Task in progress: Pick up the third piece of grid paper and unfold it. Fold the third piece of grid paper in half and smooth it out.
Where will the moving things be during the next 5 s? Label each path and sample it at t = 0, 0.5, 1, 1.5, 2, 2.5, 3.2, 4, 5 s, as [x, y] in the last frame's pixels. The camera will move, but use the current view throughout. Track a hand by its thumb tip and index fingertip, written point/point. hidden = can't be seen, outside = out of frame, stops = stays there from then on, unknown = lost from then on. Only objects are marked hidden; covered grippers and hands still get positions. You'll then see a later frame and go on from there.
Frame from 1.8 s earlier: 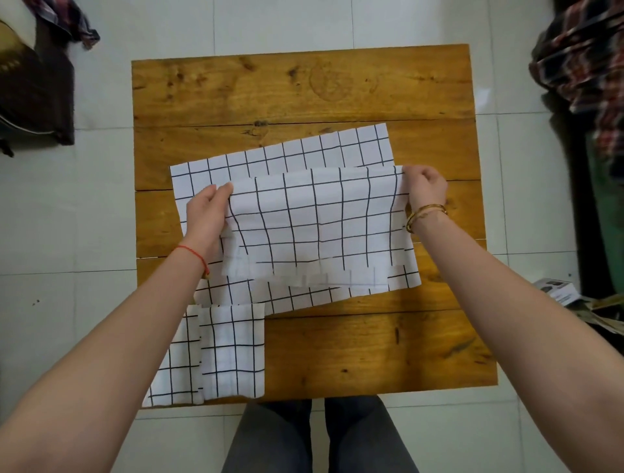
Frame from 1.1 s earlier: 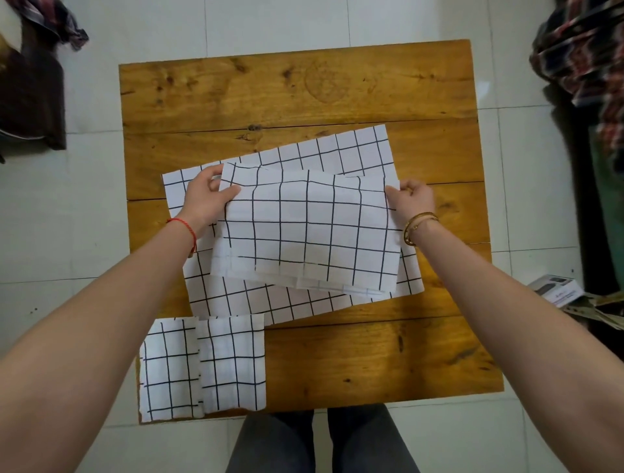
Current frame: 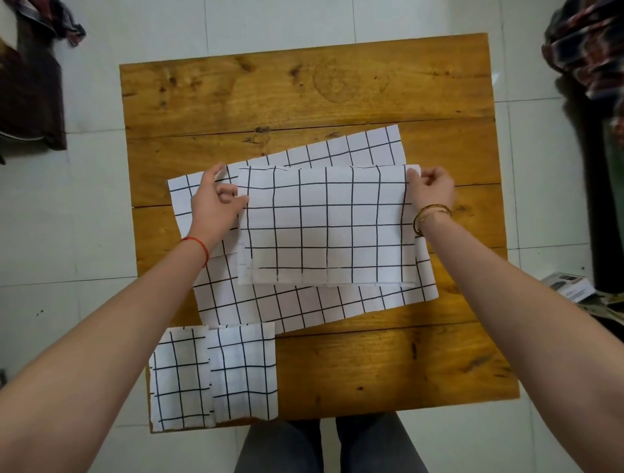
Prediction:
left hand: [247, 195]/[225, 165] [274, 205]/[268, 167] [264, 210]/[258, 171] [263, 211]/[256, 173] [269, 188]/[261, 156] [272, 198]/[265, 189] [266, 190]/[249, 178] [253, 199]/[246, 180] [265, 224]/[257, 189]
right hand: [410, 169]/[416, 174] [299, 216]/[298, 181] [296, 210]/[302, 178] [374, 192]/[395, 164] [392, 169]/[397, 166] [400, 161]/[410, 167] [406, 159]/[425, 177] [403, 174]/[410, 169] [282, 215]/[282, 184]

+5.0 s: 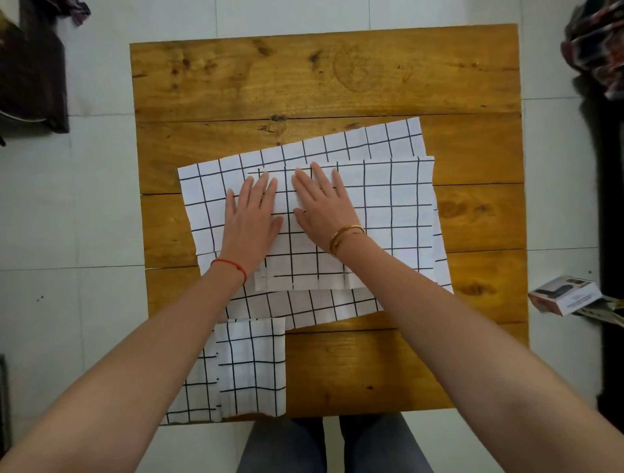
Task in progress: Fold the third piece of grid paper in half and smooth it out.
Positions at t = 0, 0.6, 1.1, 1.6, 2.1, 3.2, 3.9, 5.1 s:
white grid-patterned sheet: [340, 224] [340, 225] [342, 227] [341, 229] [367, 233] stops
left hand: [278, 217]/[271, 181] [279, 217]/[271, 181] [271, 229]/[251, 229] [278, 223]/[263, 236] [372, 231]/[363, 195] [330, 211]/[332, 168] [322, 210]/[328, 181] [326, 230]/[317, 221]
right hand: [298, 208]/[298, 176] [408, 187]/[421, 157] [350, 239]/[348, 213] [344, 241]/[342, 208] [367, 233]/[364, 207] [349, 199]/[350, 164] [375, 203]/[376, 172] [415, 219]/[426, 220]

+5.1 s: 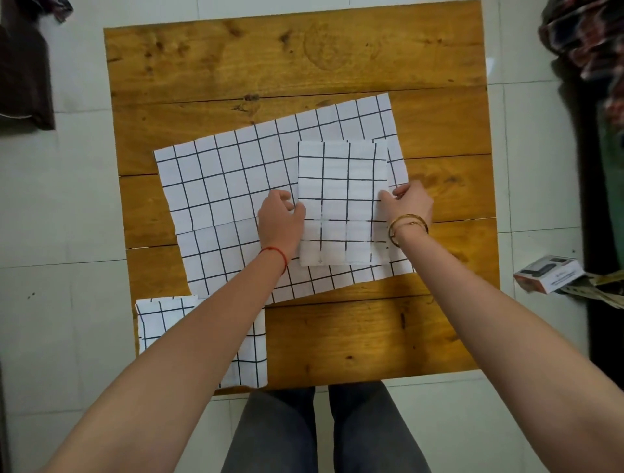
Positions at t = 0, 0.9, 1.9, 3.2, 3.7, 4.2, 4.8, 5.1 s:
white grid-patterned sheet: [343, 204] [333, 205] [335, 232] [336, 231] stops
left hand: [299, 203]/[291, 196] [287, 205]/[285, 199] [285, 232]/[292, 207] [295, 283]/[299, 251] [289, 296]/[298, 258] [303, 268]/[290, 257] [306, 249]/[292, 249] [307, 252]/[300, 250]
right hand: [386, 190]/[397, 191] [373, 192]/[377, 192] [378, 208]/[360, 201] [334, 267]/[327, 236] [347, 286]/[344, 253] [366, 222]/[364, 211] [343, 199]/[340, 190] [352, 197]/[348, 197]

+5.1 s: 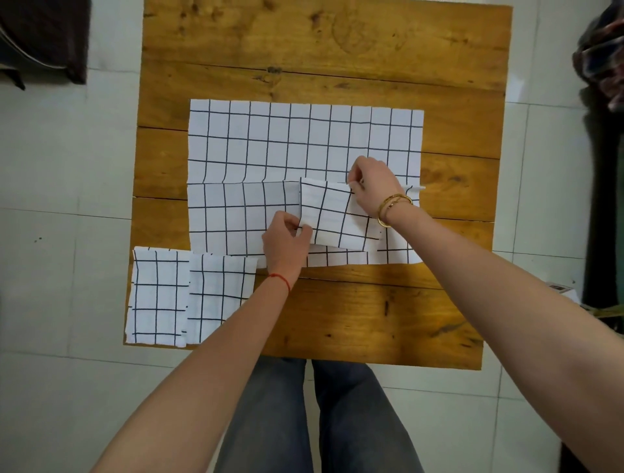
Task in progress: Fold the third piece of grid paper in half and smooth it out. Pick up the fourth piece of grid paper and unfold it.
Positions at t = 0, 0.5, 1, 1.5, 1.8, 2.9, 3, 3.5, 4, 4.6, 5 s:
white grid-patterned sheet: [339, 215] [320, 240] [290, 295] [284, 306] stops
white grid-patterned sheet: [304, 182] [304, 182] [304, 182] [304, 182] [304, 182] [347, 119] [353, 121] [367, 129] [377, 121] [397, 103] [473, 67]
left hand: [304, 225]/[298, 222] [285, 229]/[275, 214] [260, 287]/[253, 262] [253, 294]/[251, 271] [241, 280]/[245, 265] [249, 213]/[278, 195] [262, 221]/[291, 203] [285, 230]/[302, 212] [301, 181]/[301, 181] [299, 110]/[294, 98] outside
right hand: [356, 179]/[352, 179] [338, 216]/[339, 214] [317, 282]/[321, 276] [309, 299]/[316, 300] [316, 283]/[325, 279] [345, 180]/[352, 168] [322, 203]/[330, 193] [336, 243]/[333, 236] [360, 195]/[371, 189] [519, 62]/[503, 78] outside

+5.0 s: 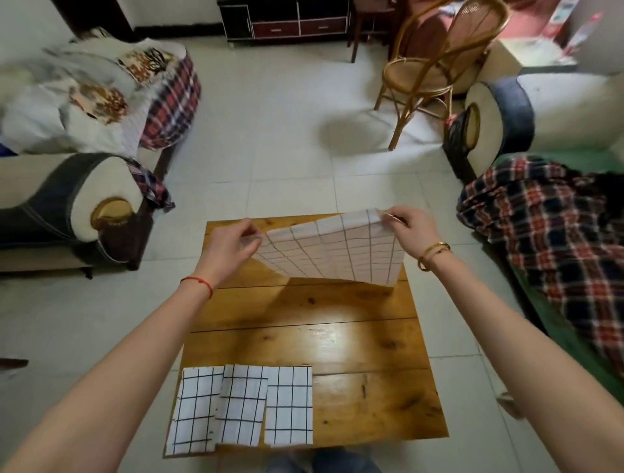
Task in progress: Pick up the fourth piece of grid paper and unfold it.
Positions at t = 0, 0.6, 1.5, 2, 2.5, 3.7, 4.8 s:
white grid-patterned sheet: [331, 254] [326, 256] [323, 280] [315, 272] [307, 261] [313, 291] [315, 292]
left hand: [260, 240]/[260, 237] [242, 210]/[244, 203] [231, 213]/[235, 203] [243, 206]/[251, 198] [249, 217]/[256, 212] [265, 317]/[273, 316] [270, 261]/[266, 266]
right hand: [385, 213]/[383, 225] [412, 206]/[419, 219] [404, 198]/[408, 205] [375, 196]/[370, 198] [369, 213]/[363, 212] [366, 308]/[358, 301] [358, 253]/[361, 260]

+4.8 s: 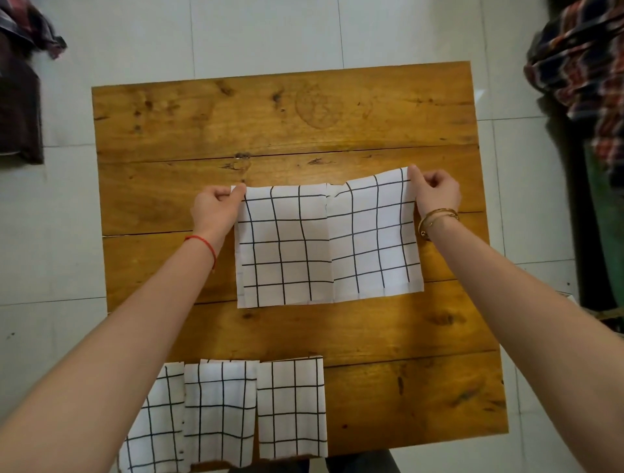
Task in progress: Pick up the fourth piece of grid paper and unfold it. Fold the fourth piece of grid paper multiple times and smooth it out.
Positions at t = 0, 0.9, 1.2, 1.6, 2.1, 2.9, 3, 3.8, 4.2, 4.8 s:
white grid-patterned sheet: [330, 242] [327, 232] [325, 234] [325, 234] [325, 236] [321, 234] [320, 234] [305, 245] stops
left hand: [241, 182]/[234, 190] [261, 198]/[249, 171] [272, 225]/[264, 183] [269, 222]/[260, 179] [269, 223]/[259, 178] [305, 264]/[308, 235] [315, 271]/[320, 240] [302, 286]/[308, 257] [231, 276]/[205, 271] [228, 271]/[222, 273]
right hand: [413, 166]/[416, 178] [368, 180]/[379, 151] [338, 215]/[336, 180] [280, 212]/[278, 179] [360, 200]/[368, 170] [411, 210]/[423, 207] [410, 217]/[421, 214] [396, 227]/[399, 227] [326, 247]/[324, 221] [306, 272]/[304, 229]

